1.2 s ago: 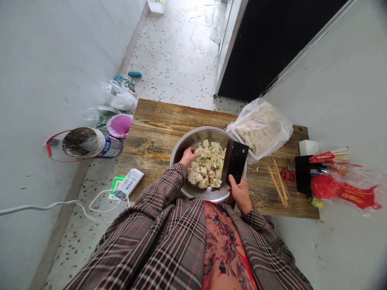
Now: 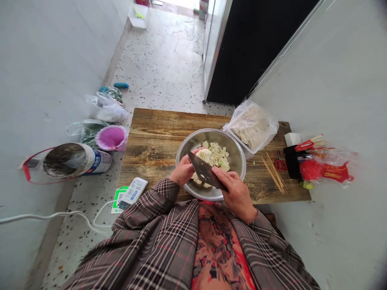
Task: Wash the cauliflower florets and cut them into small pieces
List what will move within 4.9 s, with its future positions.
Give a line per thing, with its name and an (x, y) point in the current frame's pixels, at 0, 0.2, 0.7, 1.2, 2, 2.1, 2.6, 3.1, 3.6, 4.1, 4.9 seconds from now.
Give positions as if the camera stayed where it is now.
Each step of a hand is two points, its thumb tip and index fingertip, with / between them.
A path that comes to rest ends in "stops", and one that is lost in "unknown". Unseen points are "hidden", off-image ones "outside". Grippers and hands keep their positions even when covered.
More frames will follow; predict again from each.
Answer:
black cleaver: (207, 172) (209, 177) (228, 181) (252, 165) (237, 158) (236, 160) (245, 167) (239, 178) (239, 175) (231, 173) (230, 175)
cauliflower floret: (204, 155) (208, 158) (228, 164) (233, 171) (224, 167) (223, 166) (225, 167) (218, 175) (218, 173) (218, 171) (225, 170)
left hand: (205, 162)/(207, 150) (209, 165)/(211, 153) (231, 174)/(228, 157) (238, 176)/(233, 162) (227, 167)/(223, 163) (224, 165)/(222, 162) (227, 171)/(223, 159) (221, 180)/(220, 166) (220, 182)/(219, 169) (223, 177)/(220, 165) (226, 177)/(225, 166)
right hand: (224, 186)/(212, 169) (233, 190)/(216, 171) (249, 191)/(234, 173) (252, 182)/(254, 190) (243, 172)/(239, 171) (242, 175)/(238, 171) (248, 183)/(247, 186) (240, 196)/(242, 195) (236, 194)/(237, 192) (239, 189)/(230, 182) (238, 187)/(229, 175)

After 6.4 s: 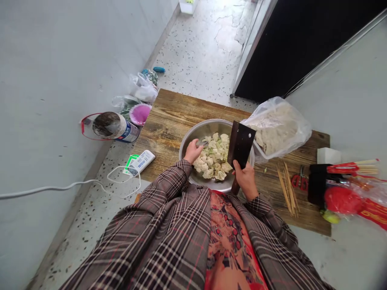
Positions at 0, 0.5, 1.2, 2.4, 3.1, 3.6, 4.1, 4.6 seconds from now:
black cleaver: (240, 147) (239, 156) (235, 160) (232, 158) (229, 157) (210, 171) (248, 152) (214, 173)
cauliflower floret: hidden (201, 151) (203, 158) (206, 164) (204, 160) (206, 160) (208, 160) (213, 158)
left hand: (203, 147)/(200, 140) (202, 154)/(201, 151) (200, 154)/(203, 149) (214, 169)/(214, 165) (212, 161)/(212, 156) (211, 160)/(208, 161) (213, 171)/(210, 150) (216, 170)/(214, 151)
right hand: (234, 161)/(233, 163) (234, 168)/(234, 173) (233, 175)/(233, 182) (234, 174)/(231, 174) (237, 174)/(232, 163) (231, 179)/(219, 164) (242, 166)/(244, 177) (232, 185)/(222, 170)

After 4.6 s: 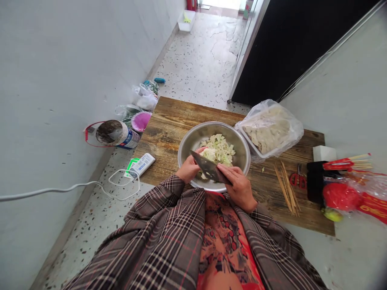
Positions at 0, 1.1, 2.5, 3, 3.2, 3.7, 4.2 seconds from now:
black cleaver: (209, 168) (207, 167) (210, 168) (207, 172) (208, 170) (206, 169) (238, 151)
left hand: (210, 166)/(209, 149) (212, 162)/(212, 149) (206, 158)/(207, 150) (207, 160)/(209, 151) (208, 162)/(210, 152) (210, 165)/(210, 153) (206, 162)/(211, 155)
right hand: (227, 180)/(217, 166) (224, 180)/(214, 161) (226, 179)/(215, 166) (226, 183)/(214, 167) (226, 181)/(214, 166) (223, 181)/(212, 164) (230, 165)/(233, 176)

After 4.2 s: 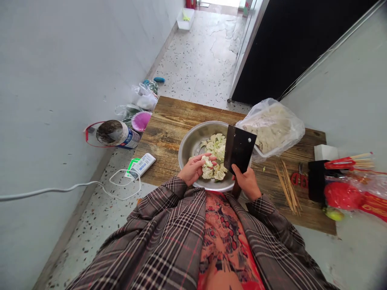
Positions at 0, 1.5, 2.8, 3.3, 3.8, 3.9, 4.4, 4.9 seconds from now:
black cleaver: (239, 151) (240, 161) (238, 156) (227, 156) (216, 149) stops
large cauliflower chunk: hidden hidden (200, 154) (202, 155) (210, 158) (209, 159) (196, 160) (196, 162)
left hand: (207, 162)/(212, 155) (202, 172)/(202, 156) (197, 154)/(205, 154) (200, 160)/(205, 151) (211, 169)/(208, 152) (211, 171)/(208, 153) (200, 167)/(197, 154) (200, 168)/(198, 155)
right hand: (232, 165)/(234, 176) (234, 175)/(236, 184) (231, 171)/(233, 183) (231, 165)/(230, 161) (214, 159)/(213, 161) (212, 158)/(211, 160) (211, 160)/(209, 161) (214, 157)/(212, 162)

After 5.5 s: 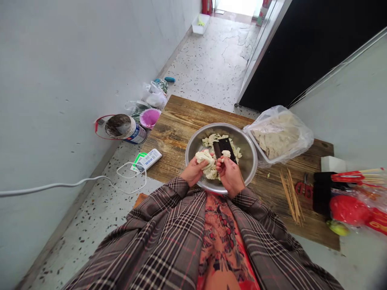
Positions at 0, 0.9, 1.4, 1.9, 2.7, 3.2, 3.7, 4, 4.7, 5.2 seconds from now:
black cleaver: (224, 149) (224, 149) (224, 149) (224, 149) (224, 149) (224, 149) (224, 149) (225, 154) (244, 152) (229, 162)
large cauliflower chunk: (205, 159) (211, 160) (209, 162) (211, 160) (211, 161) (212, 162) (212, 158) (208, 157) (205, 158) (214, 156)
left hand: (209, 162)/(209, 151) (214, 162)/(215, 154) (208, 158)/(213, 154) (214, 168)/(212, 154) (213, 166)/(212, 155) (210, 158)/(215, 162) (213, 162)/(215, 158) (206, 158)/(210, 155) (207, 157)/(207, 154) (216, 160)/(218, 153)
right hand: (225, 155)/(223, 159) (224, 156)/(220, 162) (218, 166)/(214, 156) (219, 163)/(216, 160) (222, 159)/(218, 161) (220, 160)/(217, 163) (221, 161)/(217, 164) (234, 167)/(236, 159) (247, 177)/(247, 175) (237, 176)/(231, 167)

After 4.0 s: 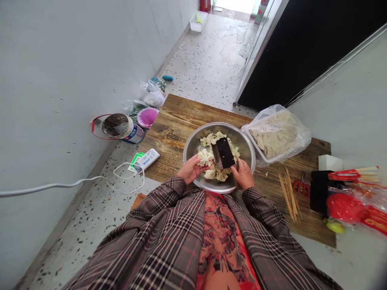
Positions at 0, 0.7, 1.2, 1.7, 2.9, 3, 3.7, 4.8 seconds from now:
black cleaver: (223, 154) (241, 152) (227, 162) (213, 170) (230, 158) (239, 154) (213, 171) (220, 162)
large cauliflower chunk: (205, 157) (203, 158) (212, 156) (212, 155) (212, 161) (212, 164) (212, 158) (210, 159)
left hand: (203, 159)/(207, 155) (205, 157)/(204, 154) (213, 160)/(215, 153) (213, 160)/(216, 153) (216, 167)/(216, 156) (214, 167)/(216, 158) (216, 169)/(216, 153) (216, 164)/(217, 153)
right hand: (231, 166)/(234, 159) (244, 176)/(245, 175) (234, 176)/(228, 167) (233, 183)/(221, 167) (228, 174)/(226, 180) (233, 170)/(233, 180) (231, 184)/(219, 168) (225, 177)/(219, 169)

